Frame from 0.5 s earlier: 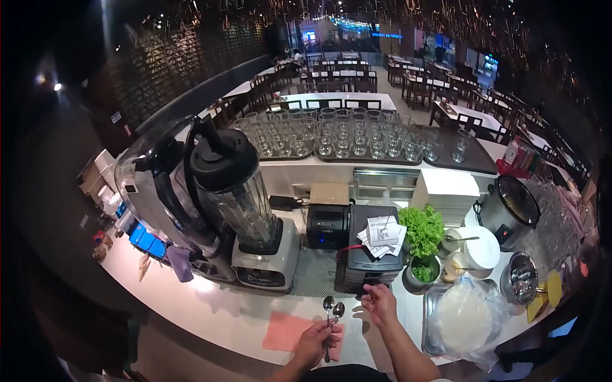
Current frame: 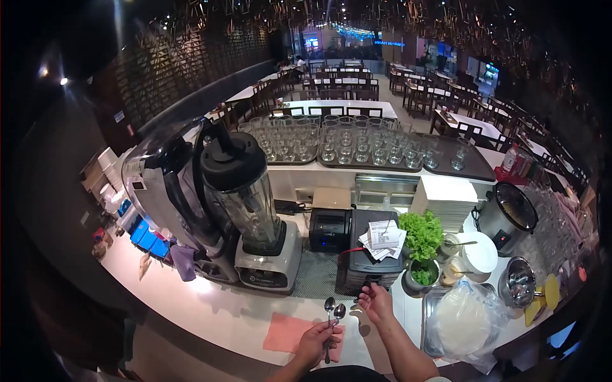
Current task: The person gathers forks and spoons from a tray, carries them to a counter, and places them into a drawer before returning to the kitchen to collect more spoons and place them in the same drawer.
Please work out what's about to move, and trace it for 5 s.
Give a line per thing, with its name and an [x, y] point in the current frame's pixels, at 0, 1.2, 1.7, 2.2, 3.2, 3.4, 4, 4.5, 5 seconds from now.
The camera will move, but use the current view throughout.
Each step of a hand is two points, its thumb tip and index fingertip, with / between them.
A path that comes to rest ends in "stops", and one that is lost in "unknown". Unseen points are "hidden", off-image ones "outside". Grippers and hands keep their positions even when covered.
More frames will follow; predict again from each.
long-handled metal spoon: [328, 327] [344, 323] [349, 330] [342, 329] [336, 330] [334, 330] [342, 328] [357, 320] [377, 325]
short metal spoon: [335, 322] [349, 322] [352, 332] [369, 294] hidden hidden hidden hidden hidden
clear plastic drawer full of cutlery: [370, 282] [369, 297] [369, 297] [369, 297] [370, 277] [370, 284] stops
left hand: [330, 327]/[336, 322] [344, 321]/[350, 316] [349, 326]/[355, 326] [342, 327]/[349, 326] [336, 328]/[343, 326] [335, 328]/[341, 326] [341, 324]/[350, 324] [356, 312]/[359, 308] [361, 322]/[362, 319]
right hand: [374, 283]/[372, 285] [359, 319]/[353, 316] [355, 318]/[352, 321] [374, 289]/[376, 290] [369, 288]/[367, 282] [374, 294]/[373, 289] [370, 295]/[367, 297] [369, 323]/[363, 327] [381, 331]/[380, 335]

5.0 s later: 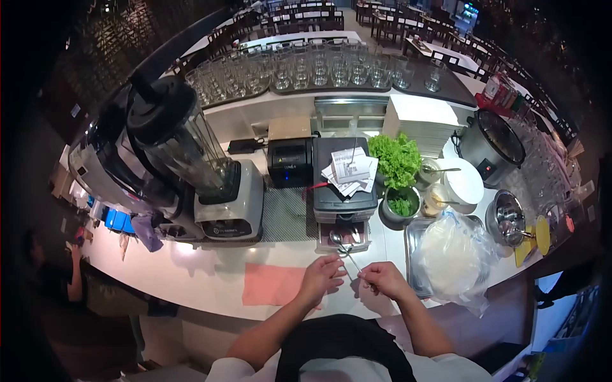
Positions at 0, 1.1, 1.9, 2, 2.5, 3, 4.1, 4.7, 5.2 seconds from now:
long-handled metal spoon: [355, 265] [352, 246] hidden hidden hidden hidden hidden hidden hidden
left hand: [337, 263]/[338, 259] [309, 224]/[301, 210] [316, 193]/[313, 189] [314, 193]/[309, 189] [349, 294]/[361, 297] [385, 351]/[384, 358] [519, 377]/outside [551, 348]/[546, 353] [570, 321]/[567, 325]
right hand: [361, 272]/[360, 277] [355, 254]/[350, 255] [350, 227]/[350, 228] [347, 231]/[345, 229] [347, 290]/[333, 281] [391, 341]/[381, 341] [522, 367]/[520, 367] [554, 338]/[553, 338] [571, 313]/[569, 312]

